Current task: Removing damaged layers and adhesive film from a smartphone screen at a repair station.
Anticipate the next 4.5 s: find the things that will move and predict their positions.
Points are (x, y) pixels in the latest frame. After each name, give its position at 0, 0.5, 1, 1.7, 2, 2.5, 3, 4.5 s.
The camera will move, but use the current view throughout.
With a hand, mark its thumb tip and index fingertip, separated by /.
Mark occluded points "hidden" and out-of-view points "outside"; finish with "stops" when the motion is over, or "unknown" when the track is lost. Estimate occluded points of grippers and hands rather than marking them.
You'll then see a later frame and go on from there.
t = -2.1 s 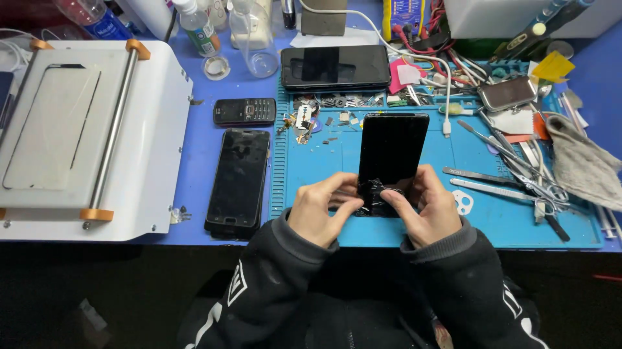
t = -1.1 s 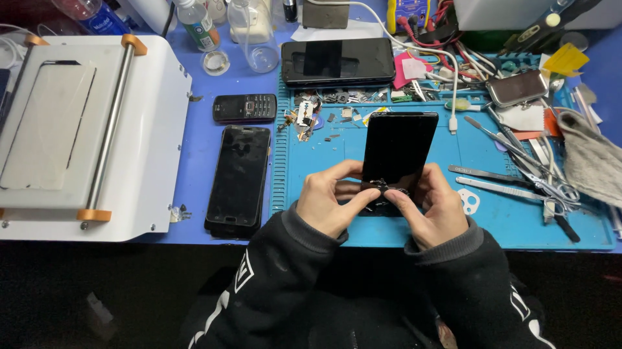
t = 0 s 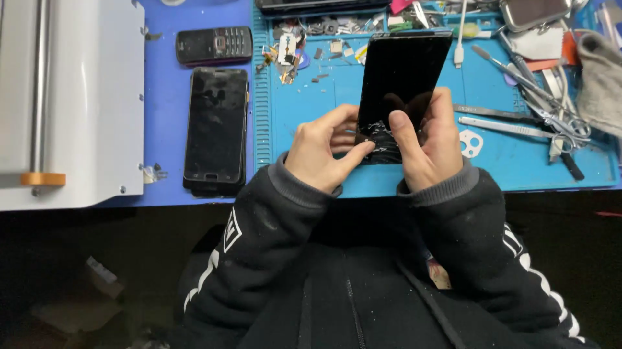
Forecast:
right hand: (394, 115)/(406, 105) (377, 137)/(403, 101) (375, 139)/(403, 96) (385, 118)/(400, 89) (382, 135)/(399, 98) stops

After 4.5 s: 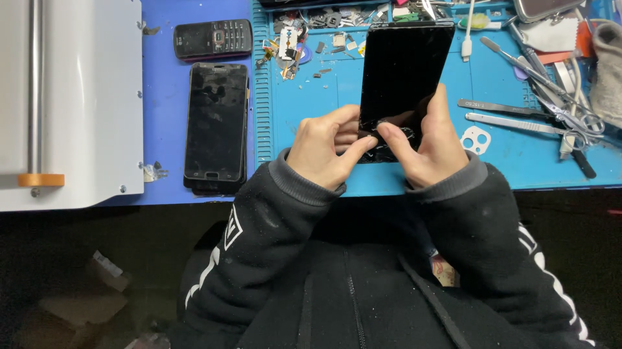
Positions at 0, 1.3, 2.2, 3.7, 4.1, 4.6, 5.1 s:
black smartphone with damaged screen: (401, 89) (405, 90) (398, 92) (398, 98) stops
left hand: (373, 142)/(371, 115) (374, 145)/(373, 118) (371, 144)/(369, 121) (368, 140)/(361, 129) (373, 141)/(363, 129) (374, 146)/(371, 130) (372, 146)/(373, 128)
right hand: (383, 128)/(402, 90) (391, 122)/(404, 96) (385, 136)/(399, 89) stops

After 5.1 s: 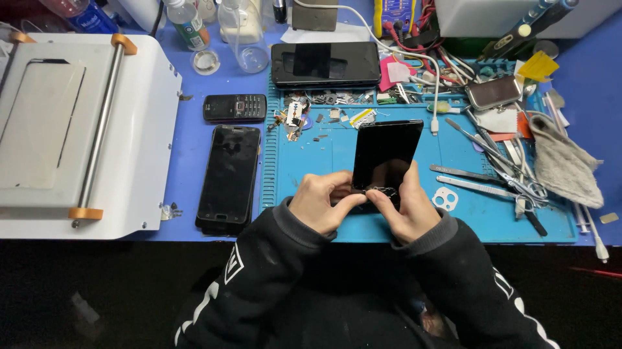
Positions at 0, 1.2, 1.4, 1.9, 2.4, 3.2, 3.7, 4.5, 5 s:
black smartphone with damaged screen: (384, 165) (383, 163) (381, 160) (382, 160) (383, 163) (386, 155) (386, 152) (386, 157) (383, 150)
right hand: (372, 194)/(387, 158) (371, 199)/(380, 157) (373, 182)/(389, 156) (373, 194)/(381, 152) (373, 197)/(381, 158) (375, 189)/(384, 158) (376, 184)/(385, 153) (382, 193)/(379, 169) (366, 186)/(387, 165)

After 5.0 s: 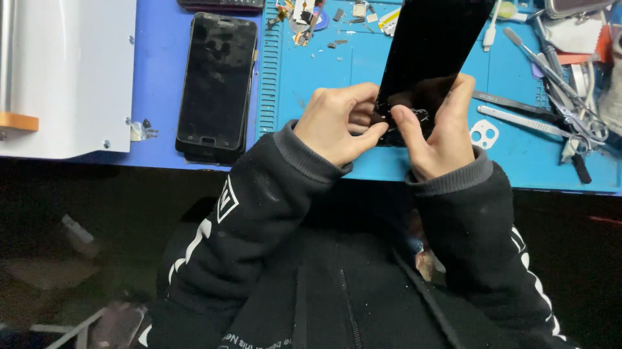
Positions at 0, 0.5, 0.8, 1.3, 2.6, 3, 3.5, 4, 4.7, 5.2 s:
black smartphone with damaged screen: (431, 60) (430, 59) (431, 60) (431, 69) (429, 67) (421, 63) (425, 73) stops
left hand: (384, 126)/(379, 107) (383, 125)/(382, 102) (386, 128)/(387, 104) (386, 131)/(387, 107) (396, 121)/(400, 90) (397, 97)/(385, 96) (405, 116)/(403, 96) (396, 117)/(392, 102) (397, 121)/(397, 96) (396, 123)/(393, 104)
right hand: (397, 109)/(430, 82) (392, 111)/(422, 82) (404, 105)/(423, 82) (402, 118)/(427, 80) (417, 113)/(430, 81) (415, 108)/(427, 86) (417, 113)/(428, 96) (417, 113)/(428, 95) (416, 112)/(429, 93) (416, 113)/(428, 88)

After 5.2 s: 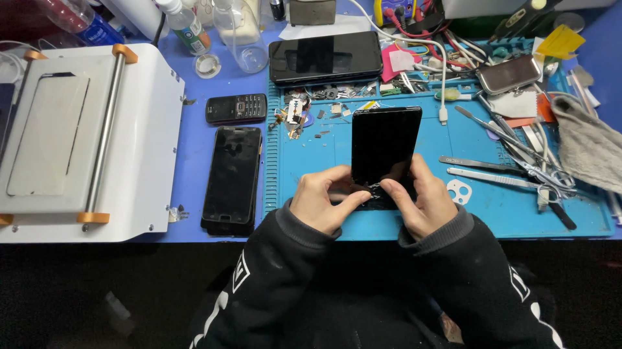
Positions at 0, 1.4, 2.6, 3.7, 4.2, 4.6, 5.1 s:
left hand: (367, 195)/(364, 180) (372, 200)/(369, 182) (367, 187)/(363, 182) (367, 181)/(363, 178) (368, 199)/(367, 183) (368, 192)/(368, 181) (367, 193)/(366, 182)

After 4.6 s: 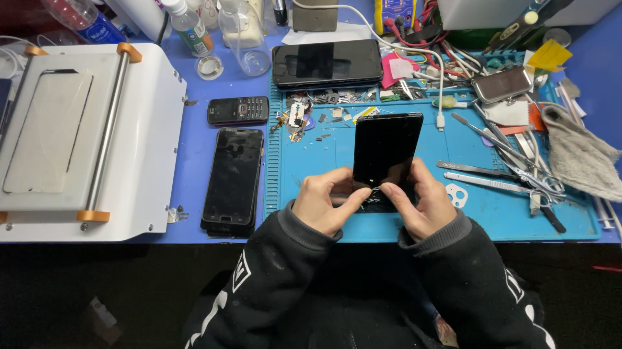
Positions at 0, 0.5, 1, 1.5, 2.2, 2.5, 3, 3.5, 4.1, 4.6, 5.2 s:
left hand: (367, 192)/(367, 181) (366, 193)/(365, 182) (362, 189)/(363, 181) (364, 195)/(364, 188) (366, 176)/(363, 174) (366, 206)/(364, 177) (364, 204)/(361, 186) (363, 201)/(360, 185) (363, 202)/(359, 181) (363, 204)/(360, 180) (367, 211)/(360, 181)

